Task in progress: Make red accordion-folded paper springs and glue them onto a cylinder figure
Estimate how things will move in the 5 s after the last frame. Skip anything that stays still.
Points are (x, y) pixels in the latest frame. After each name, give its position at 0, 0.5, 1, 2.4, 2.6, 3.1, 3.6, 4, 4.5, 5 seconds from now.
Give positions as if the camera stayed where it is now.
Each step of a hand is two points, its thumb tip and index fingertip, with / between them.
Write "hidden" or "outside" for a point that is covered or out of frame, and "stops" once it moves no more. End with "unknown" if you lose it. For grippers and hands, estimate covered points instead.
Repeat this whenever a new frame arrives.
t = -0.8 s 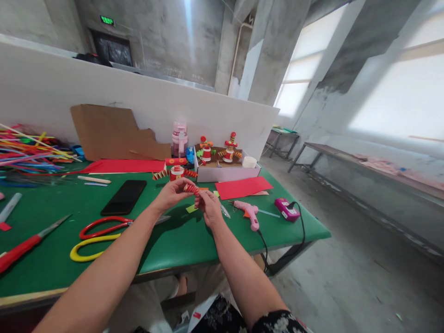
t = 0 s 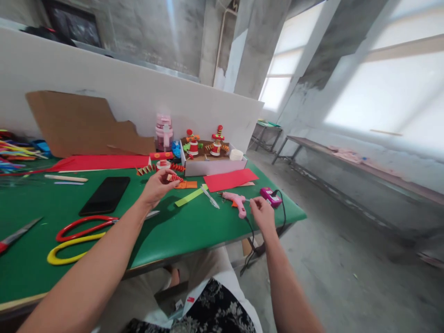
pink hot glue gun: (238, 201) (238, 196) (210, 179) (200, 181) stops
right hand: (248, 198)/(250, 205) (240, 204)/(242, 207) (211, 188)/(212, 188) (203, 190)/(202, 183) (202, 190)/(202, 184) (202, 191)/(202, 182) stops

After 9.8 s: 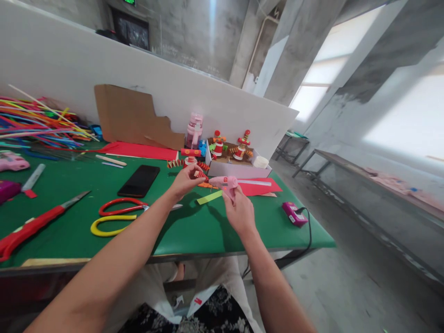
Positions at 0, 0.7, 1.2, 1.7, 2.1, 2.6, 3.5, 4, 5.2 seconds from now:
red accordion-folded paper spring: (199, 174) (195, 172) (194, 173) (195, 171) (197, 174) (202, 178) (202, 181) (200, 175) (208, 181)
pink hot glue gun: (228, 183) (257, 198) (267, 213) stops
left hand: (208, 179)/(202, 174) (204, 174)/(200, 172) (203, 176)/(200, 173) (203, 172)/(196, 167) (204, 178)/(199, 173) (206, 181)/(201, 175) (204, 183)/(205, 179) (205, 179)/(202, 170) (206, 186)/(203, 185)
right hand: (226, 193)/(227, 183) (254, 202)/(254, 205) (269, 217)/(269, 225) (209, 180)/(208, 179) (206, 186)/(205, 180) (205, 185)/(205, 181) (206, 189)/(205, 182) (210, 182)/(213, 185) (208, 183)/(210, 184)

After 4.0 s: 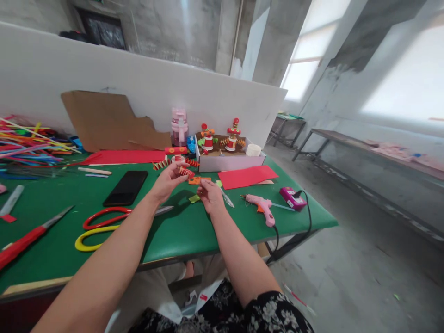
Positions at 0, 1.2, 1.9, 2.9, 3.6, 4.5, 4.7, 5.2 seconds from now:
red accordion-folded paper spring: (186, 172) (196, 177) (196, 176) (188, 180) stops
left hand: (191, 176)/(188, 167) (194, 183)/(191, 182) (197, 185)/(191, 182) (192, 185)/(194, 177) (191, 184)/(193, 178) (188, 183)/(190, 179) (186, 185)/(191, 181) (189, 172)/(187, 169)
right hand: (199, 178)/(202, 181) (197, 179)/(199, 180) (196, 180)/(200, 180) (202, 174)/(193, 182) (192, 180)/(194, 182) (198, 178)/(194, 182) (189, 182)/(191, 183) (190, 181)/(190, 181)

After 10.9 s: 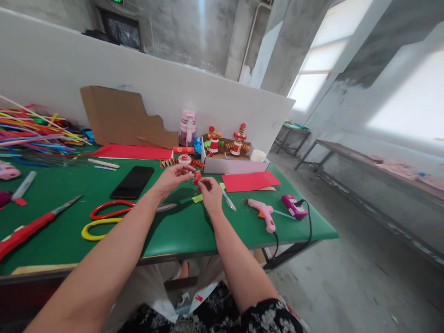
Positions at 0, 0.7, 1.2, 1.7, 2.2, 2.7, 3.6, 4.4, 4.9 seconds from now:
left hand: (196, 175)/(195, 171) (201, 181)/(197, 181) (193, 167)/(192, 174) (195, 173)/(195, 169) (199, 177)/(198, 171) (197, 173)/(195, 169) (196, 173)/(196, 169) (194, 170)/(192, 169) (193, 168)/(192, 171)
right hand: (199, 182)/(199, 182) (201, 183)/(201, 181) (203, 181)/(206, 179) (198, 179)/(199, 178) (193, 183)/(195, 181) (206, 174)/(197, 181) (194, 182)/(198, 180) (198, 180)/(201, 179) (200, 177)/(203, 178)

